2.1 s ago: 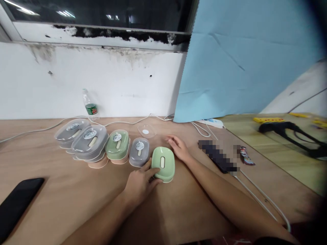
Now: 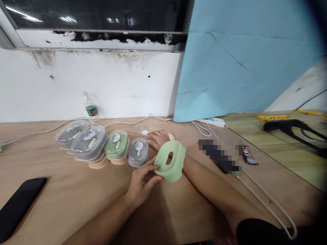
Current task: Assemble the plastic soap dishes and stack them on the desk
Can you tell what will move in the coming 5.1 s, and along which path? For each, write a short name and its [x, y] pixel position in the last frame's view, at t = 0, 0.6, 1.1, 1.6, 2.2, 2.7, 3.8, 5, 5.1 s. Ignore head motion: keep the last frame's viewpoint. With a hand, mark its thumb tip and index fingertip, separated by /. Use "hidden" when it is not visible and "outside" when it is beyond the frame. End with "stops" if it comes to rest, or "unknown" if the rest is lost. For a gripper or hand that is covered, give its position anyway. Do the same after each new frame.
green soap dish body: [170, 160] [170, 160] [167, 159] [164, 142] [161, 135] stops
clear plastic lid: [138, 149] [138, 149] [138, 149] [138, 149] [138, 149] [138, 149] [138, 149] [144, 140] [141, 148]
grey soap dish body: [138, 154] [138, 154] [138, 154] [138, 154] [138, 154] [138, 154] [138, 154] [142, 159] [142, 160]
left hand: [160, 177]/[160, 168] [160, 178]/[160, 168] [159, 175]/[159, 168] [161, 147]/[163, 151] [166, 143]/[168, 144] [180, 193]/[180, 172] [155, 187]/[158, 179] [142, 165]/[140, 164] [142, 165]/[140, 164]
right hand: [149, 141]/[147, 134] [156, 135]/[156, 130] [162, 141]/[159, 134] [175, 145]/[172, 139] [172, 141]/[172, 139] [167, 149]/[171, 138] [167, 147]/[171, 137] [154, 145]/[154, 138] [152, 148]/[151, 141]

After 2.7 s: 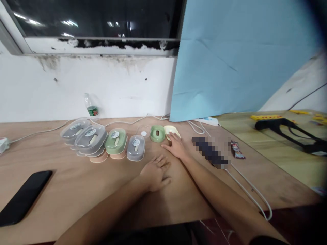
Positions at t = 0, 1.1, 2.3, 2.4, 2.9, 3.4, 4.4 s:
clear plastic lid: [136, 145] [136, 145] [141, 140] [139, 147] [143, 137] [141, 134] [142, 134]
grey soap dish body: [136, 150] [136, 150] [139, 157] stops
left hand: [173, 187]/[173, 169] [149, 180]/[153, 174] [139, 162]/[137, 162] [139, 162]/[137, 161] [139, 161]/[138, 162] [139, 162]/[139, 163] [141, 165]/[141, 163]
right hand: [163, 149]/[167, 138] [163, 147]/[167, 137] [151, 144]/[151, 138] [148, 147]/[148, 140] [154, 141]/[154, 137] [147, 130]/[148, 132] [149, 149]/[146, 144]

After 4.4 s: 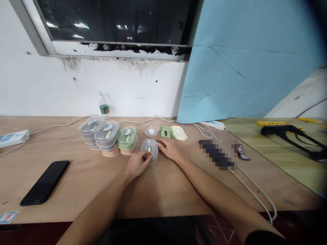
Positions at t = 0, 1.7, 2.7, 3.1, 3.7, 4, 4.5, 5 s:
grey soap dish body: [150, 150] [157, 144] [169, 135] [168, 133] [166, 132] stops
left hand: [151, 157]/[151, 156] [165, 158]/[155, 143] [156, 153]/[156, 147] unknown
right hand: [158, 143]/[155, 139] [162, 150]/[155, 139] [177, 133]/[176, 130] [176, 129]/[177, 128] [168, 136]/[171, 133] stops

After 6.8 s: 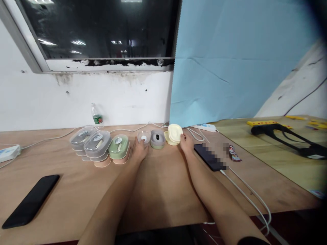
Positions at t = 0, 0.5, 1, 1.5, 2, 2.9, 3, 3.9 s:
cream soap dish tray: [175, 133] [181, 131] [173, 136] [172, 134] [170, 136] stops
left hand: [148, 146]/[144, 140] [145, 147]/[144, 145] [145, 147]/[144, 145] [145, 147]/[145, 145] [145, 147]/[144, 145] [145, 150]/[139, 140] [145, 152]/[138, 140] [127, 152]/[129, 145]
right hand: [183, 134]/[182, 134] [182, 134]/[184, 129] [172, 141]/[174, 136] [169, 140]/[172, 135] [170, 143]/[171, 135] [168, 144]/[171, 138] [168, 144]/[171, 138] [159, 144]/[160, 136]

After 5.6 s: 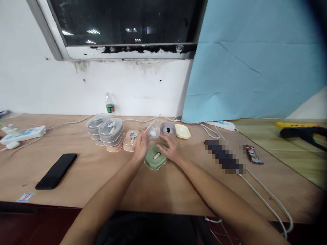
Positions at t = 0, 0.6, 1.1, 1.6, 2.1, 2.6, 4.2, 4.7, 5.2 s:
green soap dish body: [156, 157] [156, 157] [156, 157] [156, 157] [157, 156] [158, 149] [154, 141] [154, 141] [151, 138]
cream soap dish tray: [155, 169] [155, 169] [155, 169] [155, 169] [155, 169] hidden [185, 130] stops
left hand: [145, 133]/[148, 127] [160, 144]/[159, 135] [152, 136]/[149, 131] [152, 138]/[149, 135] [157, 150]/[156, 144] [157, 158]/[157, 147] [151, 148]/[153, 142] [152, 149]/[152, 142] [146, 149]/[153, 138]
right hand: [158, 145]/[159, 135] [161, 143]/[157, 140] [167, 146]/[165, 141] [166, 145]/[164, 143] [163, 149]/[161, 147] [171, 144]/[165, 139] [190, 135]/[195, 131] [181, 135]/[180, 135] [152, 161]/[149, 153]

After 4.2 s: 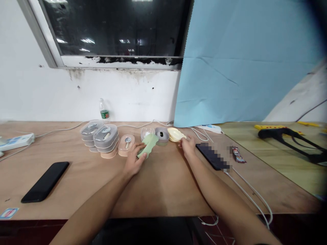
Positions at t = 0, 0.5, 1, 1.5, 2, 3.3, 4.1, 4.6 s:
green soap dish body: [148, 145] [148, 145] [145, 143] [166, 129] [161, 132] stops
clear plastic lid: [126, 142] [126, 142] [126, 142] [126, 139] [131, 141] [132, 136] stops
pink soap dish body: [126, 146] [126, 146] [126, 146] [125, 144] [131, 145] [134, 148] stops
left hand: [145, 153]/[147, 146] [146, 153]/[147, 146] [140, 153]/[147, 142] [140, 149]/[138, 142] [140, 152]/[135, 142] [128, 141]/[130, 137] [127, 140]/[131, 137] [123, 138]/[128, 137]
right hand: [181, 139]/[186, 134] [173, 139]/[172, 138] [147, 165]/[144, 157] [168, 138]/[166, 133] [167, 140]/[164, 136] [165, 139]/[162, 136] [168, 142]/[161, 137] [169, 140]/[161, 136]

